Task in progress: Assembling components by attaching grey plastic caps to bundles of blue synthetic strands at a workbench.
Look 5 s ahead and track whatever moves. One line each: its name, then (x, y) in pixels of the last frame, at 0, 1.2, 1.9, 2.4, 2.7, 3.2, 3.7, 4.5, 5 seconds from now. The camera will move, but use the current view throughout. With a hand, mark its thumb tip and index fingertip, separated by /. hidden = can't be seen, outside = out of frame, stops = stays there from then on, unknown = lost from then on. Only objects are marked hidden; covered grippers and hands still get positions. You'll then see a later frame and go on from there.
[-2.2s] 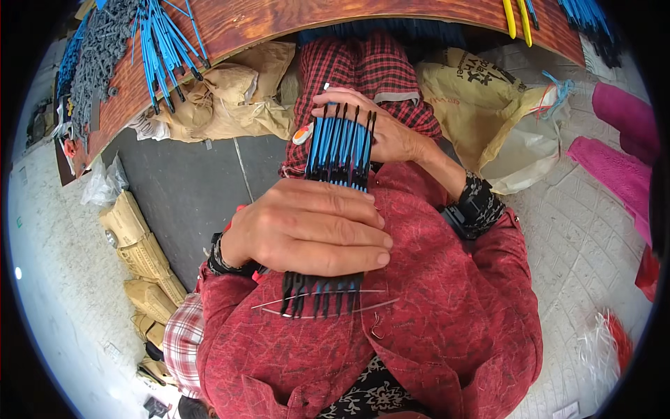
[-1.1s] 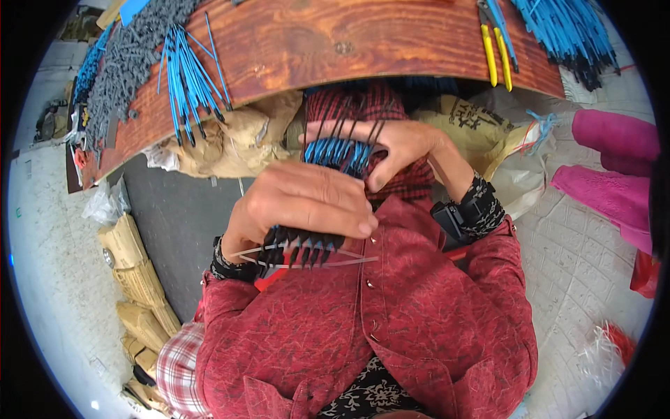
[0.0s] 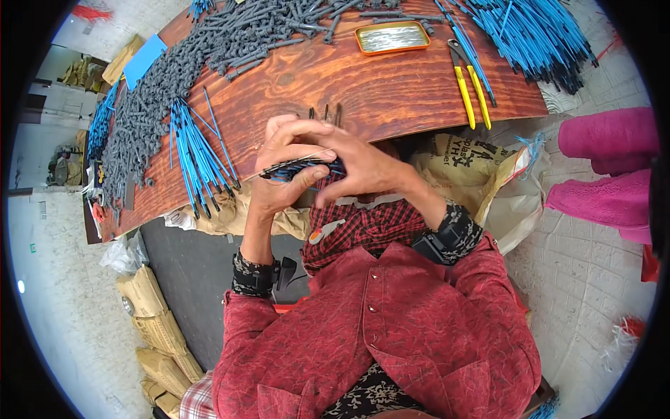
bundle of blue and black umbrella ribs: (309, 166) (303, 176) (356, 303) (328, 240) (318, 269) (347, 304) (350, 305) (358, 304) (360, 296)
left hand: (331, 176)/(330, 157) (321, 228)/(305, 119) (345, 311)/(342, 233) (343, 293)/(334, 198) (358, 276)/(363, 260) (359, 333)/(372, 323) (365, 336)/(375, 325) (368, 344)/(387, 330) (376, 337)/(388, 324)
right hand: (320, 204)/(301, 145) (296, 200)/(291, 179) (348, 312)/(344, 303) (322, 258)/(315, 247) (327, 264)/(313, 241) (361, 259)/(341, 240) (361, 267)/(344, 248) (368, 274)/(339, 257) (344, 247)/(336, 252)

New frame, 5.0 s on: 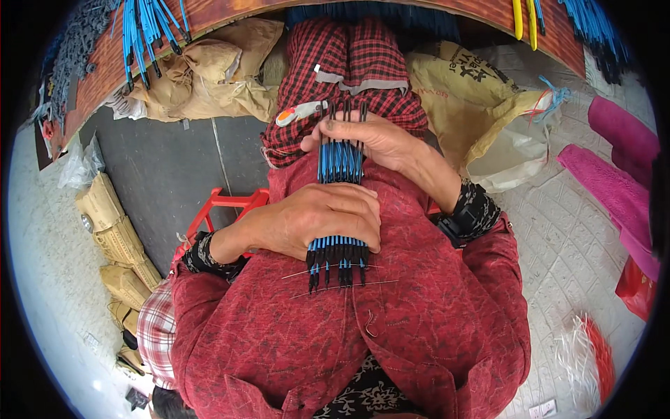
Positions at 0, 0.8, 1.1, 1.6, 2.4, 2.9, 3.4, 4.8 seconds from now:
bundle of blue and black umbrella ribs: (339, 197) (340, 193) (340, 192) (339, 194) (340, 193) (341, 192) (340, 187) (332, 178)
left hand: (356, 260)/(376, 246) (357, 114)/(366, 116) (360, 109)/(375, 104) (354, 110)/(371, 105) (360, 114)/(377, 106) (359, 107)/(378, 106) (365, 111)/(381, 112) (350, 103)/(368, 110)
right hand: (324, 125)/(310, 132) (328, 142)/(317, 144) (325, 142)/(316, 149) (322, 147)/(310, 150) (324, 145)/(308, 151) (328, 141)/(309, 155) (349, 157)/(337, 146) outside

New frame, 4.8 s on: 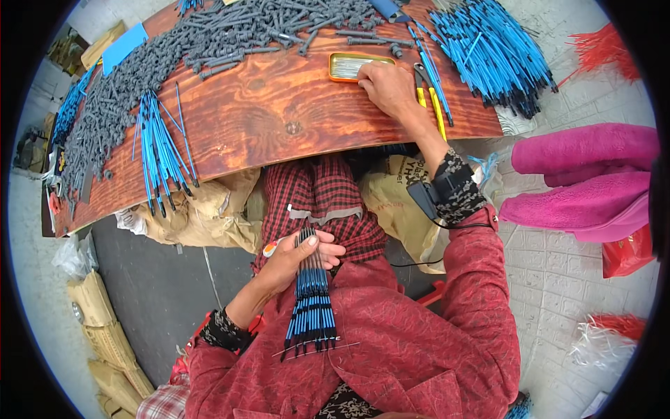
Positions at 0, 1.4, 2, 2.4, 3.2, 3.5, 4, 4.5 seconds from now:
right hand: (363, 81)/(365, 80) (347, 229)/(327, 223) (342, 230)/(321, 224) (333, 234)/(319, 223) (336, 234)/(318, 226) (333, 231)/(318, 222) (331, 236)/(321, 225) (337, 237)/(322, 223)

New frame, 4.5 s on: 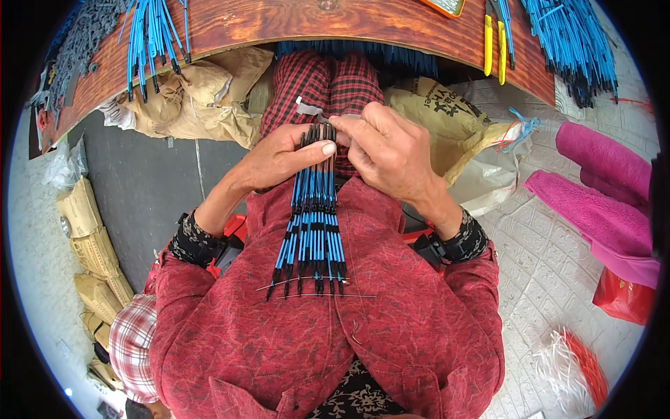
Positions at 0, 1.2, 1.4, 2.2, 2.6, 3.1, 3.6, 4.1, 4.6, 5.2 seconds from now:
right hand: (355, 143)/(342, 121) (355, 135)/(341, 120) (352, 137)/(341, 124) (350, 136)/(342, 123) (350, 138)/(345, 122) (352, 136)/(343, 121) (354, 131)/(341, 121) stops

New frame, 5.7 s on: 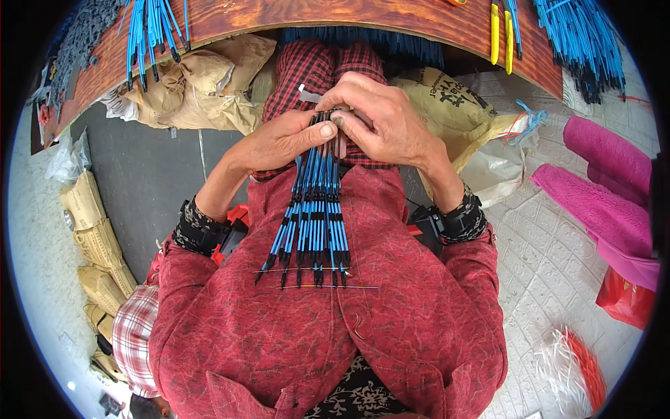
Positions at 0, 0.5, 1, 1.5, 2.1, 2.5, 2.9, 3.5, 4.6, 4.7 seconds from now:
thin metal wire: (339, 111) (343, 109) (338, 107) (335, 113) (334, 111) (333, 110) (332, 108) (332, 114) (321, 110) (320, 109)
left hand: (333, 129)/(342, 140) (333, 125)/(343, 138) (331, 121)/(342, 142) (325, 136)/(329, 144) (326, 132)/(330, 143) (332, 132)/(343, 148) (335, 133)/(349, 145) (336, 141)/(347, 150) (327, 140)/(337, 144) (325, 140)/(336, 149)
right hand: (342, 117)/(331, 108) (342, 117)/(337, 108) (339, 117)/(328, 104) (337, 118)/(327, 110) (334, 115)/(323, 110) (326, 122)/(314, 110) (360, 107)/(346, 99) outside (398, 110)/(418, 76) (358, 82)/(361, 62)

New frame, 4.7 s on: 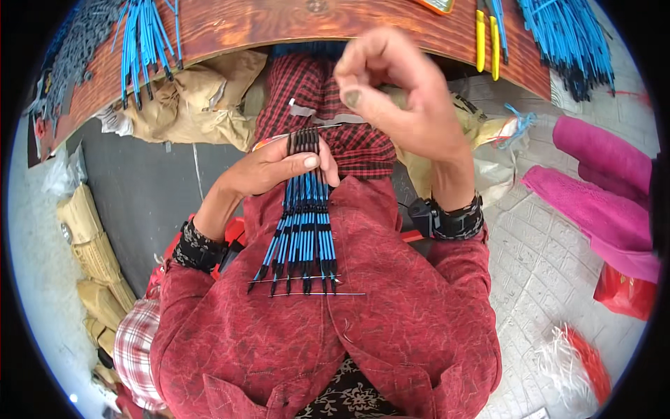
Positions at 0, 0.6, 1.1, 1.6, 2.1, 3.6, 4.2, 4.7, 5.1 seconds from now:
bundle of blue and black umbrella ribs: (305, 211) (306, 213) (309, 218) (301, 212) (294, 204) (301, 119) (292, 118) stops
thin metal wire: (309, 129) (312, 129) (327, 143) (314, 122) (296, 103) hidden hidden hidden hidden
left hand: (315, 159)/(326, 166) (320, 158)/(327, 170) (332, 173)/(341, 182) (315, 141)/(327, 159) (309, 120)/(311, 130) (298, 137)/(303, 80) (307, 122)/(322, 85) (299, 111)/(316, 78) (301, 111)/(311, 81)
right hand: (342, 106)/(345, 86) (328, 134)/(332, 129) (351, 154)/(279, 160) (351, 124)/(345, 124) (309, 218)/(270, 200) (296, 134)/(290, 123) (288, 143)/(269, 107) (297, 151)/(305, 87) (322, 96)/(323, 90)

